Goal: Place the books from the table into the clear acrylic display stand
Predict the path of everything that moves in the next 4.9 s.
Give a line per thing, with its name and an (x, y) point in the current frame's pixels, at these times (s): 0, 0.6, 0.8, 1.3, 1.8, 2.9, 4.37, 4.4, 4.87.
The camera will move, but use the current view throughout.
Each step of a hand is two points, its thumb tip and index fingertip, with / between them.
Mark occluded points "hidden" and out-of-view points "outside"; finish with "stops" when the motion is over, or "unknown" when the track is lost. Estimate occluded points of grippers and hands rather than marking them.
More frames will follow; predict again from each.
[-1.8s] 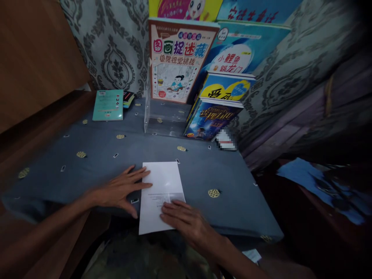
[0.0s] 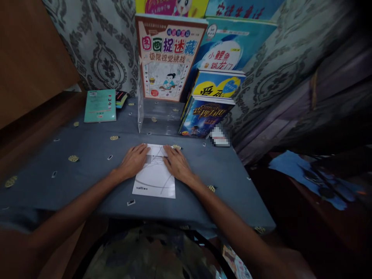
white booklet with grey line pattern: (155, 170) (155, 170) (155, 170) (155, 171) (158, 170) (165, 100) (167, 71) stops
left hand: (145, 155)/(150, 150) (148, 188)/(154, 169) (148, 188)/(153, 168) (145, 153)/(143, 144) (149, 158)/(150, 157) (142, 104)/(146, 107) (144, 76)/(145, 70) (144, 76)/(145, 70) (146, 72)/(142, 71)
right hand: (165, 158)/(162, 147) (160, 167)/(162, 153) (159, 186)/(162, 166) (163, 190)/(161, 170) (170, 181)/(170, 161) (182, 112)/(180, 115) (181, 81)/(189, 53) (181, 81)/(189, 53) (177, 84)/(187, 57)

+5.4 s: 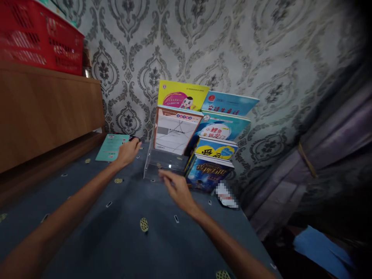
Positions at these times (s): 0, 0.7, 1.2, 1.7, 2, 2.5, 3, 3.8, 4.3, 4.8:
teal Journey to the West paperback: (113, 147) (114, 147) (114, 146) (115, 146) (118, 182) (120, 200) (121, 218) (151, 233) stops
left hand: (140, 143)/(138, 145) (126, 159)/(116, 153) (124, 153)/(120, 153) (112, 154)/(115, 151) (123, 196)/(131, 192) (120, 187)/(119, 178) (120, 206)/(123, 191) (150, 205)/(153, 196) (151, 206)/(153, 196) (167, 237)/(175, 232)
right hand: (164, 178)/(156, 170) (150, 211)/(142, 206) (152, 210)/(144, 206) (151, 211)/(143, 206) (152, 210)/(144, 205) (155, 206)/(148, 201) (155, 207)/(148, 201) (152, 213)/(149, 198) (167, 215)/(164, 201) (173, 207)/(167, 195)

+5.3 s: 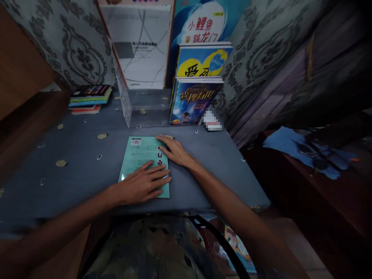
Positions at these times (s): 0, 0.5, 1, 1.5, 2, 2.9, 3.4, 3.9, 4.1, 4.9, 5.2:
teal Journey to the West paperback: (145, 166) (145, 166) (145, 166) (143, 167) (135, 156) stops
left hand: (162, 189)/(172, 179) (162, 208)/(173, 199) (127, 146)/(135, 141) (152, 197)/(157, 174) (124, 180)/(135, 159) (164, 156)/(157, 154) (163, 153)/(156, 154) (161, 151)/(155, 155) (161, 151)/(156, 154) (163, 158)/(157, 153) (161, 158)/(157, 156)
right hand: (160, 147)/(155, 137) (160, 147)/(154, 139) (125, 170)/(121, 163) (157, 144)/(155, 138) (165, 140)/(160, 136) (173, 135)/(168, 132) (174, 136)/(168, 132) (176, 133)/(170, 130) (177, 131)/(171, 129) (171, 144)/(165, 144) (170, 156)/(164, 150)

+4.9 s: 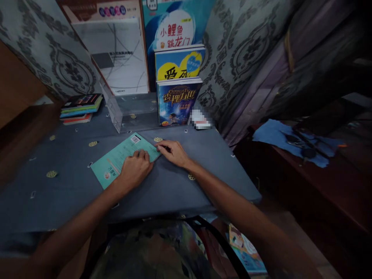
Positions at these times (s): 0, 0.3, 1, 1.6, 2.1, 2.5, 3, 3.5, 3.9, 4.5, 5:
right hand: (158, 147)/(153, 147) (158, 158)/(153, 153) (157, 156)/(153, 154) (158, 155)/(154, 155) (159, 159)/(154, 159) (164, 156)/(154, 155) (161, 159)/(151, 156) (156, 164)/(150, 163) stops

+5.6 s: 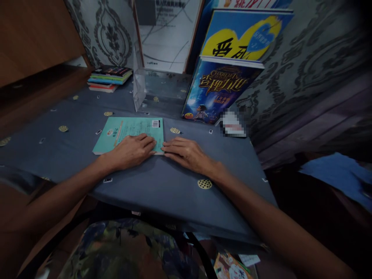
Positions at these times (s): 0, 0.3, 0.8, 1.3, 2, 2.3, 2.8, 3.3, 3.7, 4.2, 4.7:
teal Journey to the West paperback: (130, 136) (132, 136) (125, 142) (120, 141) stops
left hand: (154, 152)/(155, 146) (142, 140)/(145, 136) (106, 137)/(104, 134) (121, 172)/(124, 157) (126, 170)/(133, 162) stops
right hand: (165, 156)/(159, 153) (163, 155)/(160, 154) (163, 137)/(160, 139) (157, 123)/(150, 123) (138, 171)/(130, 170) (134, 173)/(130, 171) (132, 171)/(133, 171) (132, 171)/(134, 172) (134, 170)/(134, 171) (133, 174)/(132, 172) (134, 179)/(131, 175)

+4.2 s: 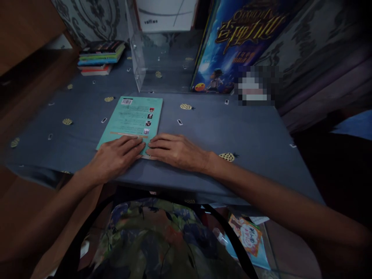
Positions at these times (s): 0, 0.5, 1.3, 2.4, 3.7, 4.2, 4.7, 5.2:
teal Journey to the West paperback: (133, 125) (132, 124) (127, 123) (134, 165) (137, 95) (151, 119) (155, 131) (157, 132)
left hand: (141, 153)/(146, 146) (141, 155)/(147, 146) (135, 153)/(146, 148) (126, 144)/(132, 129) (118, 73)/(124, 95) (127, 86)/(136, 91) (138, 105)/(137, 98) (156, 112)/(159, 105)
right hand: (151, 157)/(149, 156) (152, 162)/(148, 159) (152, 165)/(148, 161) (157, 197)/(144, 186) (163, 63)/(167, 80) (179, 46)/(173, 79) (173, 96)/(178, 105) (178, 104)/(182, 94)

